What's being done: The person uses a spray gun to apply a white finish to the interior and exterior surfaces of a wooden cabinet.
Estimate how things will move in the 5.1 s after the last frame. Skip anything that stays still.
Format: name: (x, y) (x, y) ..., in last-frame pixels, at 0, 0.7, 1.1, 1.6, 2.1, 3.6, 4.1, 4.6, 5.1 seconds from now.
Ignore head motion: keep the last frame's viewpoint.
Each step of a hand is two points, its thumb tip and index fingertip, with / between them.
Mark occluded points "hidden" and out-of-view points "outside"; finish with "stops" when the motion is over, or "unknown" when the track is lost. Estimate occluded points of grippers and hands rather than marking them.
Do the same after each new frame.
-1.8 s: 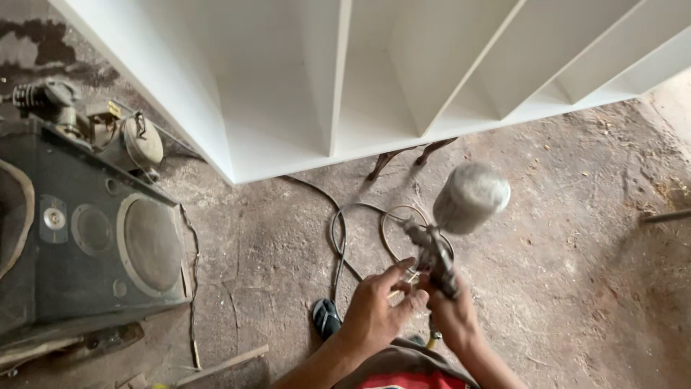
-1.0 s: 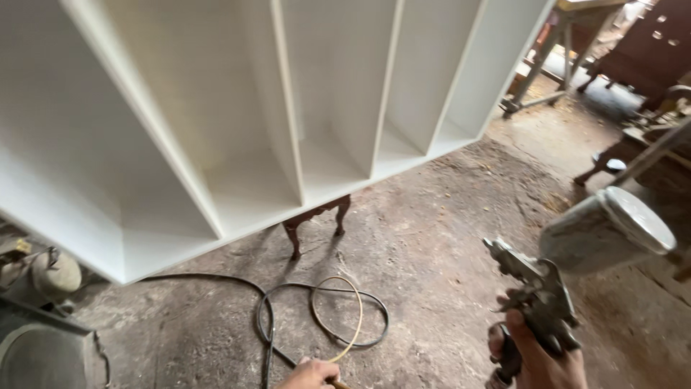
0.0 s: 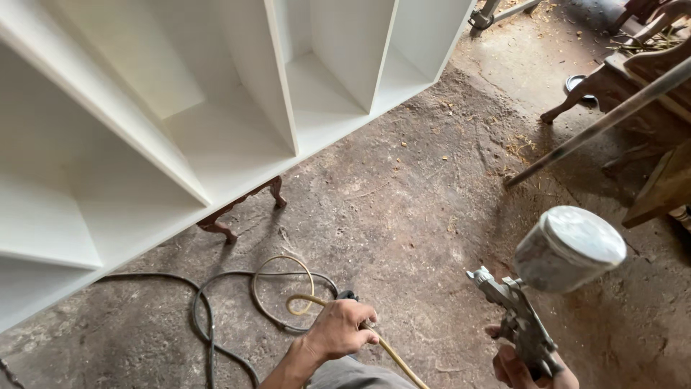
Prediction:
metal spray gun with paint cup: (529, 294) (499, 172) (465, 109) (429, 88) (351, 147) (360, 105) (372, 102) (367, 106) (376, 111)
yellow and black air hose: (318, 303) (342, 208) (375, 199) (333, 176) stops
left hand: (378, 336)/(370, 326) (391, 243)/(376, 243) (403, 225)/(389, 219) (454, 175)/(428, 161) (369, 158)/(368, 158) (356, 86)/(368, 103) (361, 89)/(378, 106) (381, 111)/(370, 110) (379, 141)/(372, 151)
right hand: (507, 335)/(504, 325) (490, 201)/(485, 207) (476, 132)/(463, 142) (445, 118)/(431, 125) (399, 177)/(377, 151) (390, 119)/(373, 45) (395, 90)/(400, 73) (384, 110)/(382, 90) (404, 109)/(403, 104)

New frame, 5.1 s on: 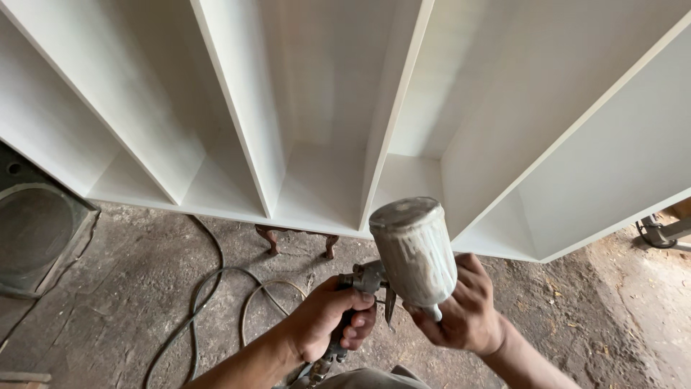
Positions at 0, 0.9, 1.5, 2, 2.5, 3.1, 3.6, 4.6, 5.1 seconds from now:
metal spray gun with paint cup: (389, 276) (355, 255) (392, 264) (468, 214) (482, 224) (532, 216) (510, 230) (518, 225) (524, 221)
left hand: (369, 304)/(356, 306) (352, 298)/(327, 243) (372, 333)/(354, 264) (437, 301)/(431, 296) (504, 310)/(505, 310) (549, 311)/(545, 306) (543, 310)/(544, 307) (545, 313)/(541, 296) (574, 305)/(556, 278)
right hand: (412, 301)/(418, 294) (358, 311)/(366, 286) (378, 307)/(373, 304) (454, 241)/(428, 239) (498, 271)/(478, 269) (537, 260)/(514, 253) (521, 274)/(498, 266) (530, 274)/(505, 260) (535, 267)/(513, 253)

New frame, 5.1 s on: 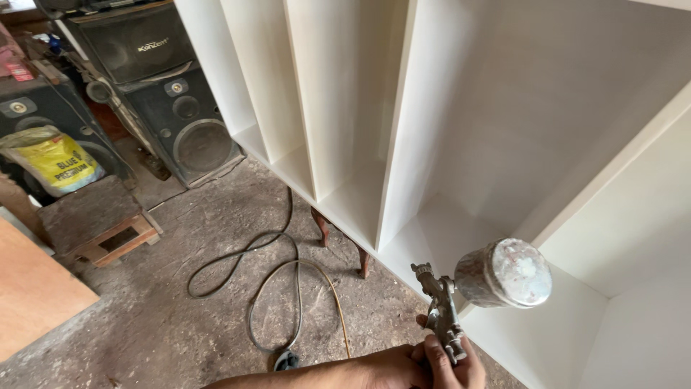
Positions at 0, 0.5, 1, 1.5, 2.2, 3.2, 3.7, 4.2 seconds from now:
metal spray gun with paint cup: (453, 294) (457, 230) (329, 213) (285, 204) (276, 179) (333, 238) (302, 233) (309, 226)
left hand: (435, 388)/(452, 367) (389, 323)/(399, 309) (279, 266)/(287, 269) (273, 264)/(285, 263) (263, 250)/(276, 236) (284, 262)/(290, 265) (261, 258)/(275, 272) (267, 246)/(274, 254)
right hand: (431, 335)/(430, 318) (430, 259)/(422, 252) (320, 238)/(320, 235) (270, 225)/(266, 233) (254, 205)/(255, 205) (301, 240)/(311, 239) (276, 231)/(286, 232) (281, 221)/(289, 228)

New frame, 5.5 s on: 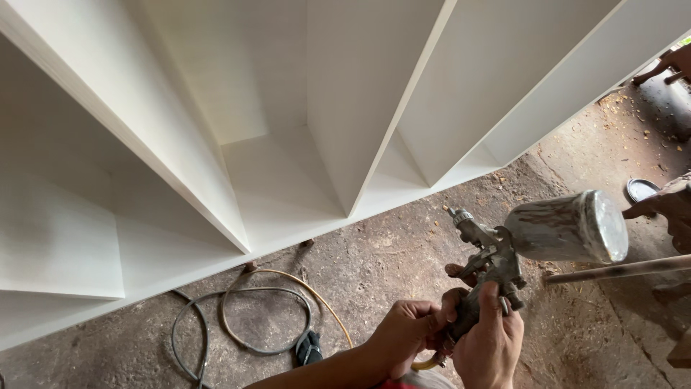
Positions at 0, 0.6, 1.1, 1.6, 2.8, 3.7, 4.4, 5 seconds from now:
metal spray gun with paint cup: (507, 257) outside (686, 358) (625, 273) (487, 199) (541, 165) outside (507, 176)
yellow and black air hose: (329, 308) (391, 331) (391, 298) (384, 273) (398, 237) (437, 211) (468, 186) (438, 214)
left hand: (445, 310)/(451, 326) (383, 334)/(379, 330) (378, 302)/(373, 305) (370, 281)/(362, 280) (385, 257)/(378, 252) (417, 241)/(413, 230) (437, 218)/(434, 209) (420, 244)/(416, 235)
right hand: (496, 281)/(460, 274) outside (664, 372)/(632, 364) (607, 305)/(561, 295) (475, 228)/(480, 235) (525, 194)/(526, 208) outside (495, 202)/(498, 214)

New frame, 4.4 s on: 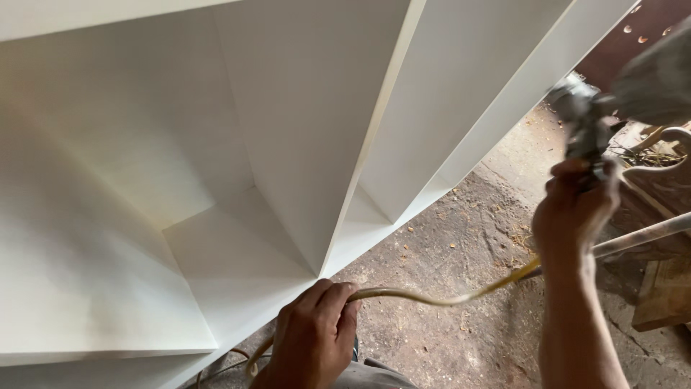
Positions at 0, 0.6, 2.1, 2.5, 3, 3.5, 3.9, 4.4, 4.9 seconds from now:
metal spray gun with paint cup: (605, 113) (434, 212) (553, 121) (591, 97) (473, 172) (414, 202) (389, 224) (425, 227) (554, 150)
yellow and black air hose: (367, 293) (360, 306) (378, 292) (379, 295) (377, 303) (372, 306) (372, 314) (373, 309) (397, 300)
left hand: (356, 304)/(353, 293) (356, 313)/(351, 303) (373, 303)/(366, 295) (371, 309)/(365, 295) (373, 312)/(367, 301) (366, 312)/(361, 303) (364, 313)/(365, 308) (372, 313)/(364, 311) (395, 312)/(389, 294)
right hand: (579, 160)/(577, 163) (427, 240)/(433, 250) (535, 168)/(536, 174) (576, 143)/(568, 142) (462, 208)/(468, 214) (409, 228)/(418, 234) (388, 247)/(398, 254) (420, 257)/(427, 264) (537, 191)/(541, 198)

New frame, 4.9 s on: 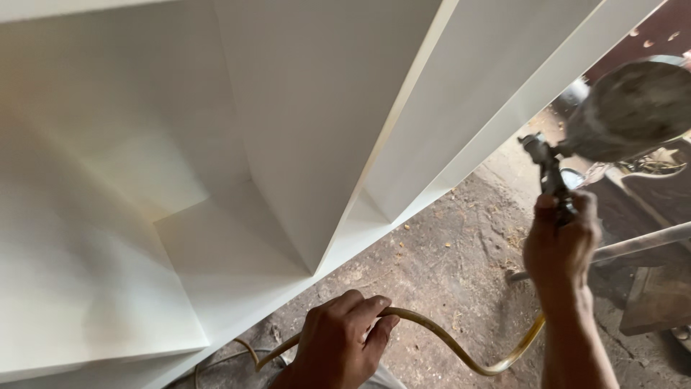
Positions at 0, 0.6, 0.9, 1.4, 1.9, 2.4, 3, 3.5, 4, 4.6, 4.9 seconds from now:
metal spray gun with paint cup: (572, 146) (599, 125) (509, 174) (436, 220) (387, 238) (380, 225) (345, 200) (333, 196) (376, 237) (339, 265) (383, 249)
yellow and black air hose: (395, 312) (398, 314) (390, 318) (378, 324) (368, 340) (344, 335) (340, 294) (335, 283) (353, 314) (351, 329) (353, 332)
left hand: (393, 326)/(386, 305) (392, 328)/(385, 308) (388, 330)/(378, 316) (378, 331)/(366, 330) (362, 345)/(356, 339) (340, 343)/(331, 343) (333, 303)/(329, 302) (328, 291)/(320, 287) (348, 317)/(341, 318) (348, 333)/(339, 332) (349, 339)/(338, 339)
right hand: (552, 192)/(556, 200) (572, 173)/(576, 182) (495, 214)/(499, 222) (427, 249)/(436, 255) (383, 263)/(393, 268) (372, 246)/(375, 253) (335, 219)/(344, 227) (325, 214)/(337, 221) (365, 257)/(373, 266) (346, 285)/(349, 294) (377, 271)/(385, 277)

